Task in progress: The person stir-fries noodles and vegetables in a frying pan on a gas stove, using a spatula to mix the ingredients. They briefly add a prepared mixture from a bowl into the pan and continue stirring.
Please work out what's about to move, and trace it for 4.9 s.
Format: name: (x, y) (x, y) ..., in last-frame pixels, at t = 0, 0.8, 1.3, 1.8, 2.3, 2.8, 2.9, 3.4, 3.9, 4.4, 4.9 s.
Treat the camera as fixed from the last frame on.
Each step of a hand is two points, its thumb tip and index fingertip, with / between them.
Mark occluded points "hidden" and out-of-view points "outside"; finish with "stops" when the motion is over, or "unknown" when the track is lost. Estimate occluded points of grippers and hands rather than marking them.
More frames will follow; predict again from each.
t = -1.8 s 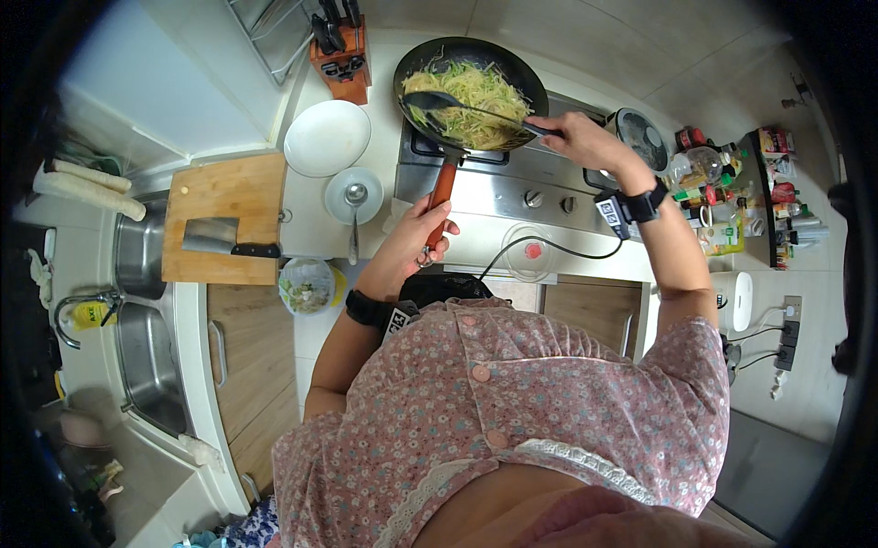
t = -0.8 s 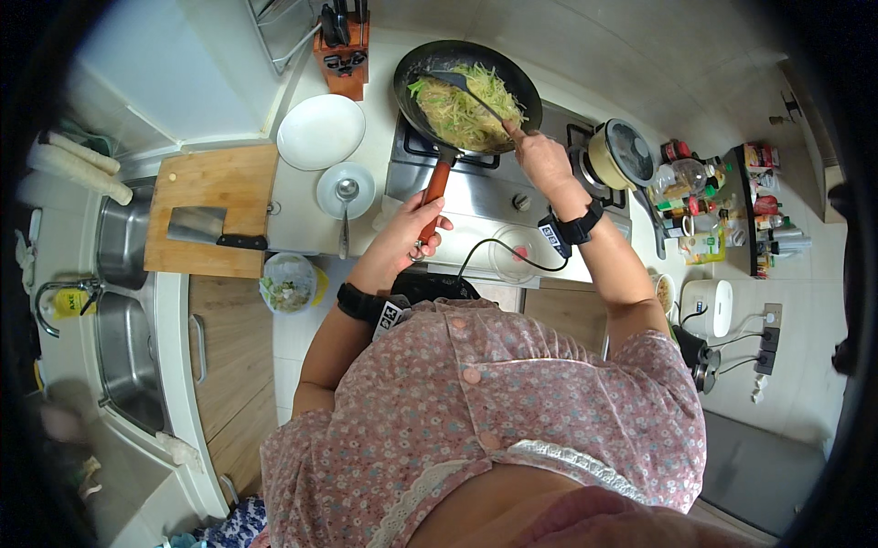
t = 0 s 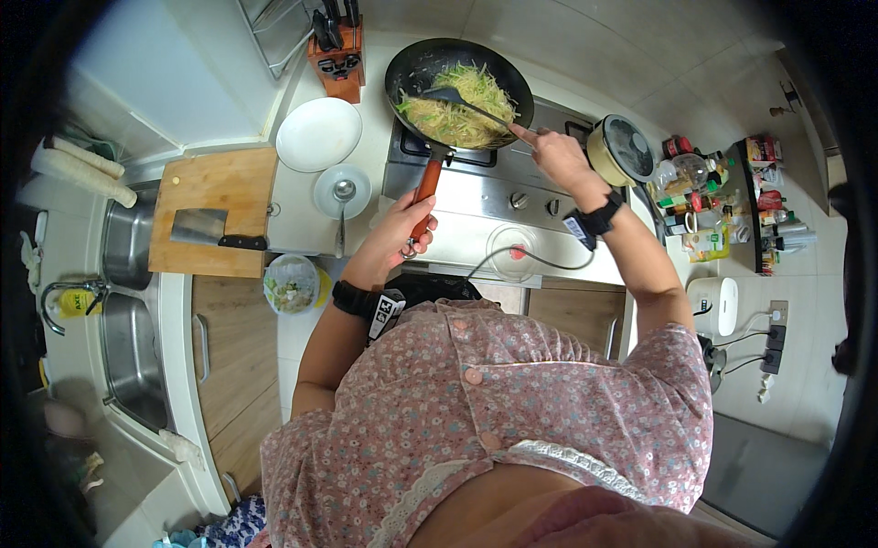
black spatula: (490, 116) (518, 144) (469, 100) (489, 88) (513, 73) (539, 125) (532, 131) (509, 148) (477, 125) (487, 90) (525, 96)
right hand: (536, 144)/(512, 118) (566, 161)/(549, 145) (494, 126)/(489, 112) (543, 97)/(520, 79) (561, 80)/(538, 66) (568, 146)/(558, 134) (562, 157)/(556, 143) (543, 173)/(535, 155) (493, 155)/(499, 150) (527, 112)/(510, 90) (562, 121)/(553, 107)

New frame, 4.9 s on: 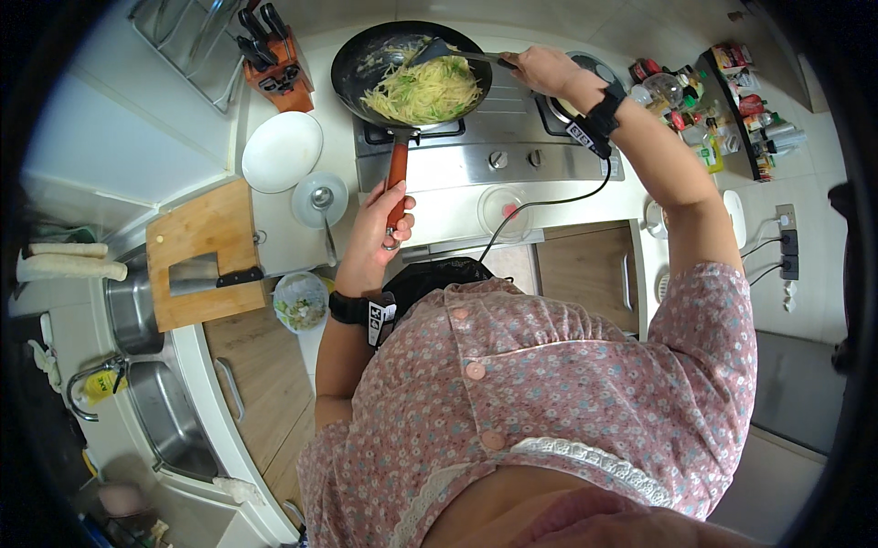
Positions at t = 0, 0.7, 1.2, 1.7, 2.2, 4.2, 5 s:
black spatula: (475, 56) (498, 95) (475, 111) (490, 85) (462, 111) (448, 129) (448, 129)
pair of green chopsticks: (678, 242) (678, 242) (678, 242) (678, 242) (678, 242) (710, 254) (722, 255)
left hand: (402, 183)/(407, 182) (396, 182)/(398, 183) (397, 183)/(402, 178) (399, 182)/(406, 184) (398, 182)/(406, 182) (648, 235)/(640, 229) (640, 229)/(635, 240)
right hand: (518, 70)/(505, 60) (551, 126)/(544, 106) (501, 136)/(497, 119) (516, 119)/(510, 111) (492, 143)/(491, 130) (681, 245)/(675, 246) (687, 238)/(682, 239)

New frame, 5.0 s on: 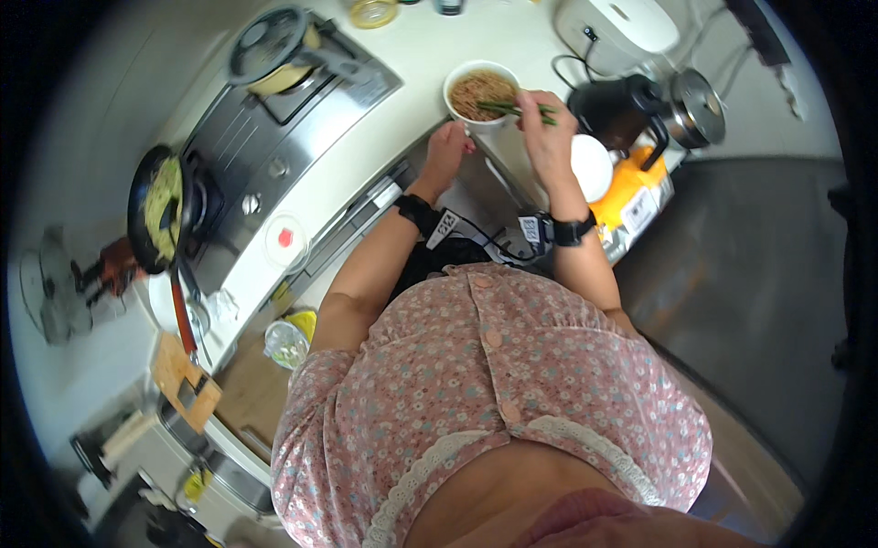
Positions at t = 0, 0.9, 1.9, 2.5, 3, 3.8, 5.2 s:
white handled bowl of meat mixture: (481, 96) (154, 316) (125, 286) (122, 268) (125, 256) (125, 256) (129, 267)
pair of green chopsticks: (519, 111) (130, 301) (100, 318) (102, 290) (105, 274) (107, 268) (105, 220)
left hand: (462, 124)/(471, 138) (170, 337)/(187, 334) (134, 305)/(149, 302) (130, 285)/(144, 283) (133, 275)/(147, 272) (133, 274)/(146, 268) (141, 286)/(151, 288)
right hand: (522, 94)/(521, 99) (103, 235)/(127, 234) (112, 241)/(120, 247) (126, 209)/(132, 222) (134, 192)/(139, 206) (138, 185)/(140, 199) (122, 155)/(133, 162)

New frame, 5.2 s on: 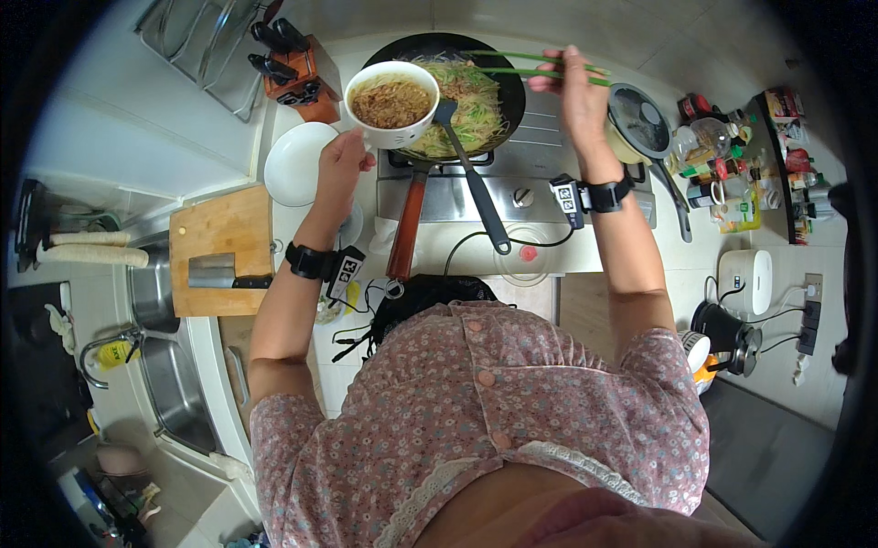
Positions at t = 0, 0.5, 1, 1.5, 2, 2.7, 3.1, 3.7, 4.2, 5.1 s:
white handled bowl of meat mixture: (392, 103) (416, 100) (410, 98) (407, 92) (406, 93) (381, 107) (409, 98) (407, 99) (410, 93) (399, 104)
pair of green chopsticks: (535, 67) (495, 86) (469, 102) (470, 99) (488, 84) (528, 68) (487, 82) (472, 105) (478, 95) (530, 63)
left hand: (358, 130)/(367, 148) (378, 126)/(387, 147) (376, 124)/(389, 143) (374, 117)/(388, 136) (373, 116)/(387, 133) (349, 135)/(365, 149) (370, 126)/(385, 142) (373, 125)/(385, 143) (376, 117)/(388, 136) (365, 129)/(379, 143)
right hand: (568, 50)/(541, 56) (512, 59)/(486, 62) (488, 79)/(467, 86) (502, 81)/(475, 86) (525, 73)/(500, 73) (558, 57)/(533, 56) (502, 54)/(477, 58) (499, 81)/(474, 91) (518, 76)/(492, 81) (564, 53)/(540, 54)

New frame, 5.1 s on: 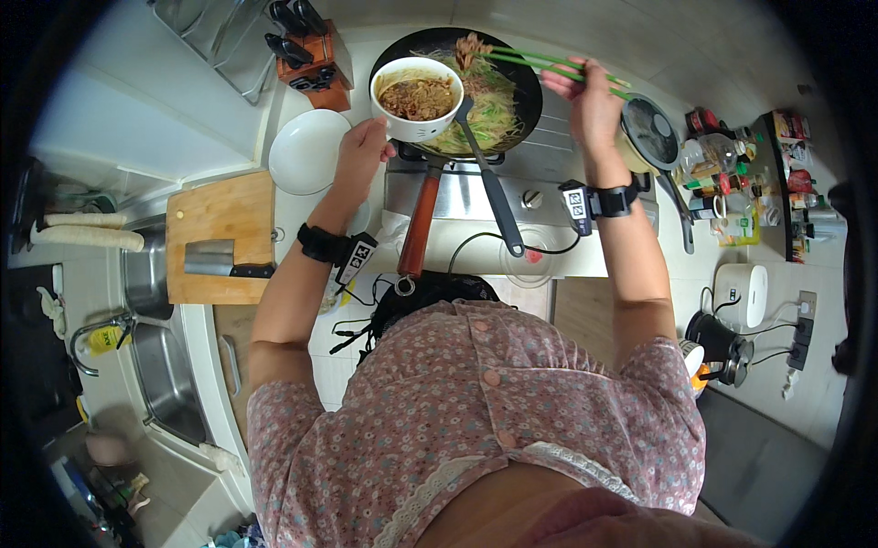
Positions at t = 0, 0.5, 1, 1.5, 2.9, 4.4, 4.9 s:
black spatula: (484, 166) (484, 166) (484, 166) (484, 166) (484, 166) (476, 152) (508, 136)
white handled bowl of meat mixture: (417, 97) (425, 87) (446, 128) (606, 273) (687, 264) (694, 267) (694, 267)
pair of green chopsticks: (553, 67) (567, 71) (491, 225) (690, 405) (709, 308) (704, 300) (704, 300)
left hand: (381, 119)/(393, 135) (387, 112)/(390, 138) (399, 152)/(411, 177) (536, 274)/(529, 295) (668, 266)/(664, 274) (399, 234)/(399, 225) (397, 230)/(397, 224)
right hand: (587, 61)/(563, 59) (609, 65)/(577, 64) (511, 205)/(511, 201) (698, 390)/(685, 377) (702, 302)/(696, 295) (493, 192)/(503, 173) (543, 176)/(547, 162)

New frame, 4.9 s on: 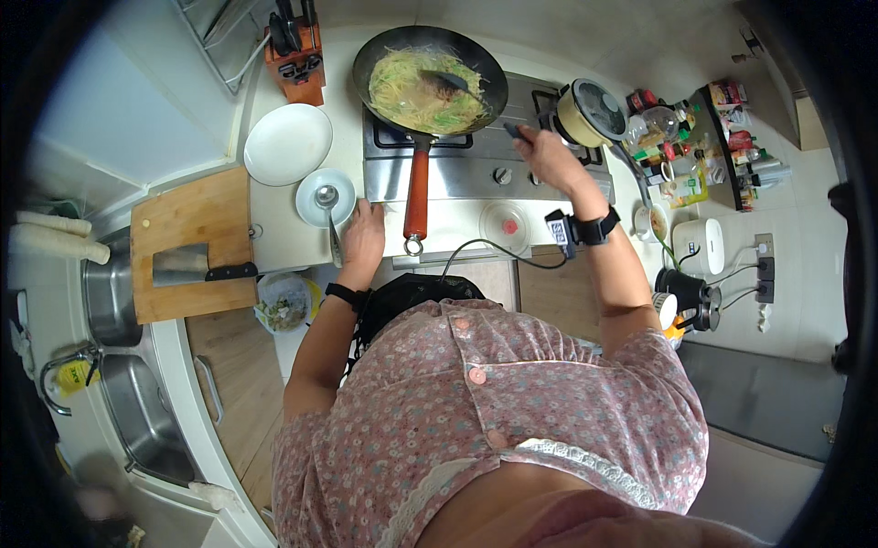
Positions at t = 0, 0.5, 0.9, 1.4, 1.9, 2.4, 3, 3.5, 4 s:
black spatula: (488, 112) (498, 118) (499, 125) (506, 123) (467, 73) (461, 89) (455, 85) (437, 89) (428, 85)
left hand: (377, 218)/(375, 213) (374, 228)/(373, 218) (378, 234)/(372, 204) (421, 244)/(393, 186) (430, 217)/(410, 178) (423, 217)/(403, 181) (422, 217)/(401, 179) (432, 218)/(413, 179) (438, 216)/(421, 178)
right hand: (521, 144)/(522, 134) (531, 151)/(529, 132) (525, 153)/(519, 139) (543, 151)/(533, 133) (488, 97)/(487, 83) (495, 113)/(489, 98) (487, 118)/(481, 105) (456, 122)/(451, 124) (434, 117)/(438, 137)

